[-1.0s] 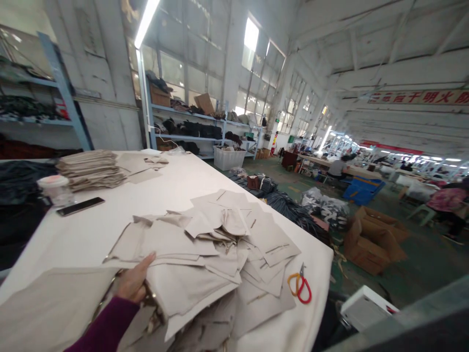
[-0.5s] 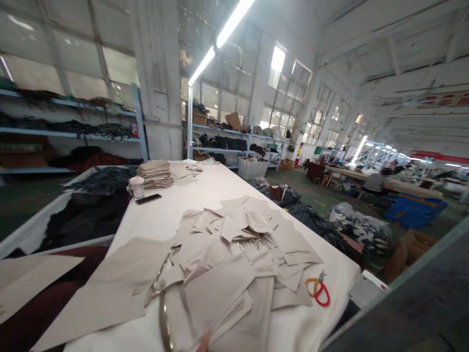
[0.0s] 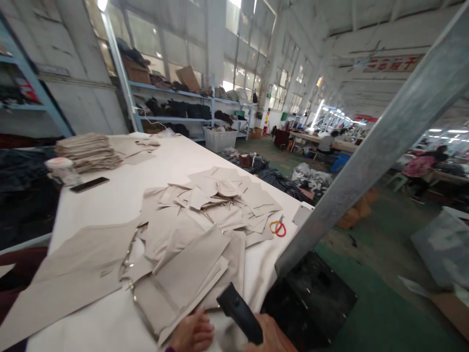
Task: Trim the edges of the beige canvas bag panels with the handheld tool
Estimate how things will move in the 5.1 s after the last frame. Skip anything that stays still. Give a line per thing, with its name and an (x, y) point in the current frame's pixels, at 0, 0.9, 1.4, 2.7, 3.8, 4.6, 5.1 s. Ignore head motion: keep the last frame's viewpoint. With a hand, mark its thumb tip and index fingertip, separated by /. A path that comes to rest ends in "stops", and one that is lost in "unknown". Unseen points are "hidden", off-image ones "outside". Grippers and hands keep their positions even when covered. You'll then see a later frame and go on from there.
black handheld electric trimmer: (240, 312) (246, 280) hidden (221, 292) (240, 290) (215, 293) (217, 304)
beige canvas zippered bag panel: (183, 282) (192, 279) (194, 277) (172, 303) (166, 313) stops
left hand: (201, 304)/(205, 320) (186, 284)/(191, 273) (155, 277)/(149, 272) (198, 279)/(202, 277) (192, 305)/(201, 291) (202, 325)/(213, 302) (205, 321)/(214, 304)
right hand: (248, 349)/(243, 335) (254, 298)/(249, 297) unknown

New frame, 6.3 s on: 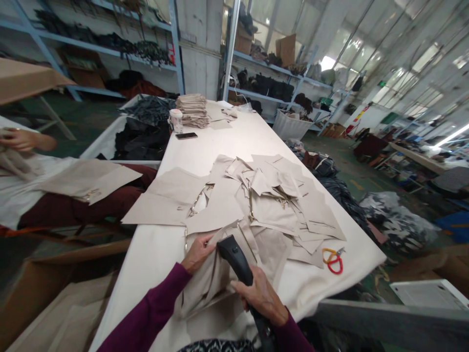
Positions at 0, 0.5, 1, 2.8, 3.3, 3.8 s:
black handheld electric trimmer: (236, 259) (241, 280) (264, 270) (284, 311) (280, 311) (253, 308)
beige canvas zippered bag panel: (213, 279) (214, 304) (219, 308) hidden hidden (214, 252)
left hand: (218, 243)/(224, 238) (222, 266)/(229, 256) (217, 280)/(223, 266) unknown
right hand: (235, 281)/(239, 279) (242, 311)/(244, 306) (257, 290)/(261, 300) (277, 336)/(282, 345) (273, 339)/(279, 347) (251, 335)/(255, 336)

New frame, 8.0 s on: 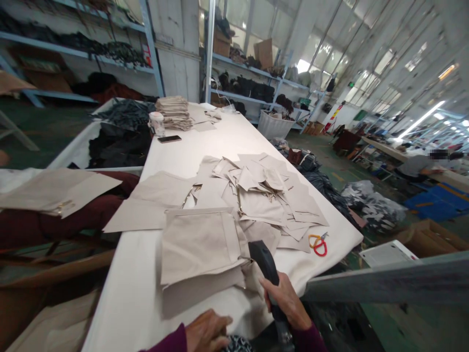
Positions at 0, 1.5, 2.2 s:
black handheld electric trimmer: (265, 263) (237, 259) (235, 264)
beige canvas zippered bag panel: (202, 249) (210, 302) (210, 308)
left hand: (230, 331)/(236, 324) (215, 266)/(218, 248) (213, 274)/(219, 255)
right hand: (260, 275)/(265, 287) (235, 287)/(239, 287) (234, 291)/(237, 289)

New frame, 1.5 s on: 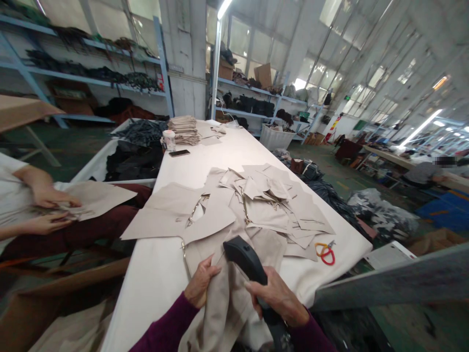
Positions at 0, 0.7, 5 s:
beige canvas zippered bag panel: (221, 303) (222, 309) (157, 205)
beige canvas zippered bag panel: (211, 235) (211, 235) (217, 246)
left hand: (226, 267)/(228, 252) (225, 275)/(228, 259) (195, 238)/(190, 244)

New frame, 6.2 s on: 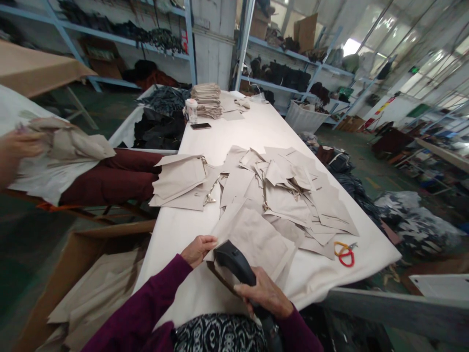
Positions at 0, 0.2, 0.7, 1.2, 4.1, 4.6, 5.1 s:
black handheld electric trimmer: (235, 263) (241, 250) (272, 293) (260, 321) (284, 310) (260, 302) (263, 304)
beige canvas zippered bag panel: (251, 244) (255, 246) (239, 247) (239, 247) (239, 238) stops
left hand: (221, 247)/(220, 248) (221, 248)/(221, 250) (209, 252)/(207, 256) (230, 279)/(222, 291) (228, 261)/(235, 256) (221, 266)/(231, 258) (221, 265)/(231, 257)
right hand: (237, 286)/(239, 286) (239, 270)/(244, 270) (270, 316)/(276, 325) outside (284, 338)/(284, 340) (262, 329)/(263, 328) (265, 335)/(264, 329)

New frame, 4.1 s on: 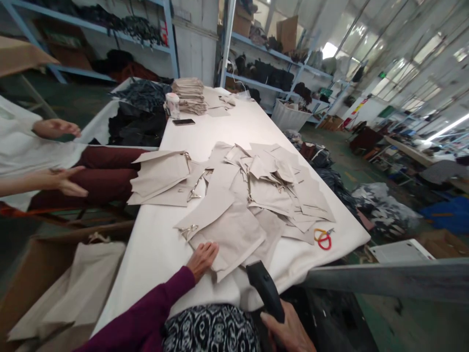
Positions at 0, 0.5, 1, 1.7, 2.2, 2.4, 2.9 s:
black handheld electric trimmer: (265, 289) (243, 285) (245, 286) (233, 280) (229, 267) (227, 261) (213, 243)
left hand: (212, 252)/(220, 247) (207, 259)/(217, 250) (206, 257)/(216, 249) (201, 260)/(213, 252) (189, 231)/(195, 231) (189, 232)/(194, 232) (198, 245)/(201, 244)
right hand: (264, 313)/(265, 316) (244, 309)/(246, 308) (247, 313)/(247, 309) (238, 307)/(240, 304) (234, 292)/(234, 287) (228, 286)/(228, 283) (215, 265)/(218, 265)

